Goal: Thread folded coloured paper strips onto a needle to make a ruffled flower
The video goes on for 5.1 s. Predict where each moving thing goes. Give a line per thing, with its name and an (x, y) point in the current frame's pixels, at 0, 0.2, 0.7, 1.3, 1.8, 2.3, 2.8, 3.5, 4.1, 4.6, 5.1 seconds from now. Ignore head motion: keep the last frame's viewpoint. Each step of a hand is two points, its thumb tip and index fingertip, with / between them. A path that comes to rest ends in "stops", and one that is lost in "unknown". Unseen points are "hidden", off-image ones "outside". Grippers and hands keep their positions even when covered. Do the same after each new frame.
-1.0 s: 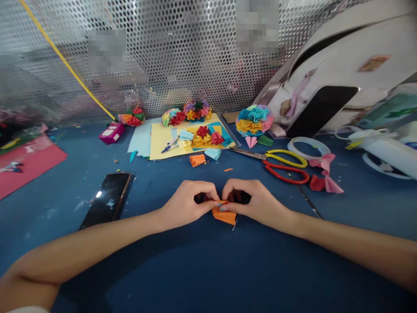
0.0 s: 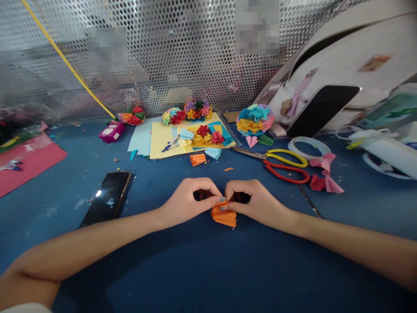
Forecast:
orange pleated paper flower: (225, 216) (224, 215) (225, 219) (222, 213) (222, 212) (221, 212) (219, 215) (211, 202) (211, 192) (216, 200) (217, 209)
thin metal needle: (233, 229) (233, 229) (233, 229) (233, 229) (233, 229) (233, 229) (233, 229) (233, 229) (225, 235) (228, 196) (227, 197)
left hand: (223, 198)/(221, 205) (223, 197)/(221, 204) (229, 213)/(225, 208) (225, 198)/(219, 199) (223, 195)/(220, 200) (221, 197)/(223, 199) (222, 200)/(226, 203) (215, 188)/(216, 193) (210, 180)/(214, 183) (214, 187)/(217, 190) (217, 195)/(221, 199)
right hand: (222, 203)/(233, 206) (221, 203)/(233, 206) (225, 206)/(233, 208) (224, 197)/(230, 203) (222, 196)/(230, 202) (220, 199)/(230, 204) (220, 204)/(233, 207) (244, 205)/(238, 202) (232, 212)/(234, 211) (237, 191)/(229, 193) (229, 199)/(231, 198)

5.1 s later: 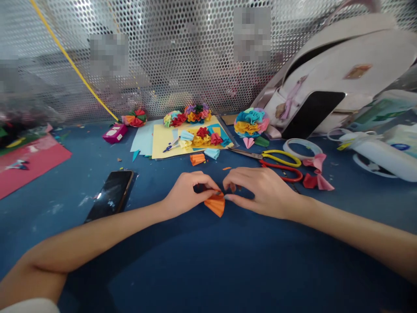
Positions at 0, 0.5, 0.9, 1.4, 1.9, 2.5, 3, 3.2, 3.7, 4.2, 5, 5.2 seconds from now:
thin metal needle: (223, 189) (223, 191) (223, 192) (223, 190) (220, 196) (220, 192) (220, 194) (220, 193) (220, 192) (220, 194) stops
left hand: (215, 191)/(220, 194) (215, 190)/(219, 192) (217, 192)/(220, 194) (220, 195)/(222, 194) (216, 195)/(218, 200) (216, 192)/(218, 197) (218, 197)/(213, 199) (218, 196)/(216, 194) (220, 192)/(219, 196) (219, 200)/(214, 201) (218, 195)/(217, 198) (218, 198)/(219, 200)

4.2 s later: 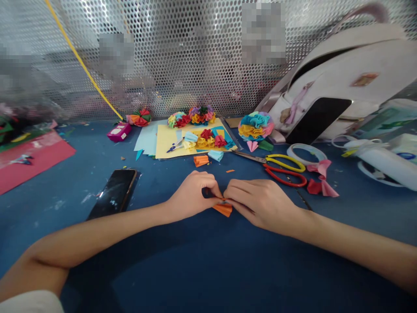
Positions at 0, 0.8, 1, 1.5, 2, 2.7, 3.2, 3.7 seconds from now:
orange pleated paper flower: (223, 209) (224, 205) (225, 208) (225, 206) (228, 203) (227, 200) (222, 195) (222, 195)
thin metal needle: (227, 195) (226, 198) (227, 198) (228, 196) (229, 195) (237, 187) hidden hidden
left hand: (224, 202)/(218, 203) (222, 196)/(221, 200) (222, 200)/(224, 202) (223, 197)/(219, 201) (220, 193)/(225, 195) (223, 191)/(226, 194) (211, 191)/(216, 190) (211, 190)/(216, 190)
right hand: (229, 198)/(232, 203) (232, 195)/(232, 201) (234, 196)/(235, 203) (229, 196)/(234, 201) (236, 189)/(239, 196) (245, 183)/(249, 187) (240, 194)/(225, 188) (239, 197)/(222, 184)

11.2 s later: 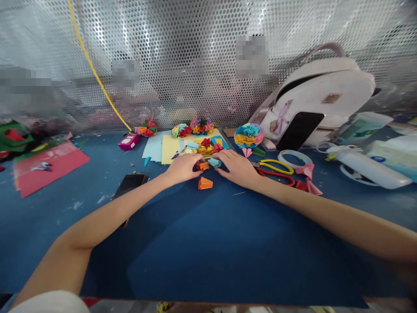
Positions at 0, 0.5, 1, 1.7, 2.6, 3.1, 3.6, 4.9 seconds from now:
black smartphone: (127, 195) (127, 195) (127, 195) (128, 197) (150, 154) stops
teal paper triangle: (147, 161) (147, 161) (147, 161) (147, 161) (133, 198) (137, 188) stops
left hand: (201, 171)/(203, 164) (204, 172)/(209, 164) (204, 172)/(211, 165) (144, 184)/(134, 171) (164, 149)/(147, 128) (181, 150)/(182, 141) (197, 160)/(206, 160) (198, 162)/(205, 166)

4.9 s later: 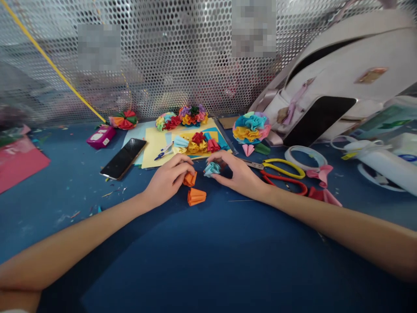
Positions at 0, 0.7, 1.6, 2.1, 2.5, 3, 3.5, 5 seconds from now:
orange pleated paper flower: (190, 178) (192, 177) (200, 179) (198, 177) (205, 184) (207, 186) stops
light blue pleated paper flower: (212, 170) (213, 168) (217, 167) (212, 171) (211, 172) (206, 171) (203, 170) (193, 162)
left hand: (185, 170)/(194, 175) (183, 175)/(189, 173) (192, 176)/(194, 177) (188, 179)/(194, 177) (193, 182)/(198, 183) (197, 183)/(198, 183) (195, 176)/(195, 172) (185, 166)/(185, 162)
right hand: (213, 174)/(208, 164) (212, 173)/(209, 162) (212, 171)/(206, 162) (212, 177)/(203, 164) (209, 179)/(204, 164) (213, 175)/(205, 164) (211, 175)/(205, 164) (207, 183)/(209, 180)

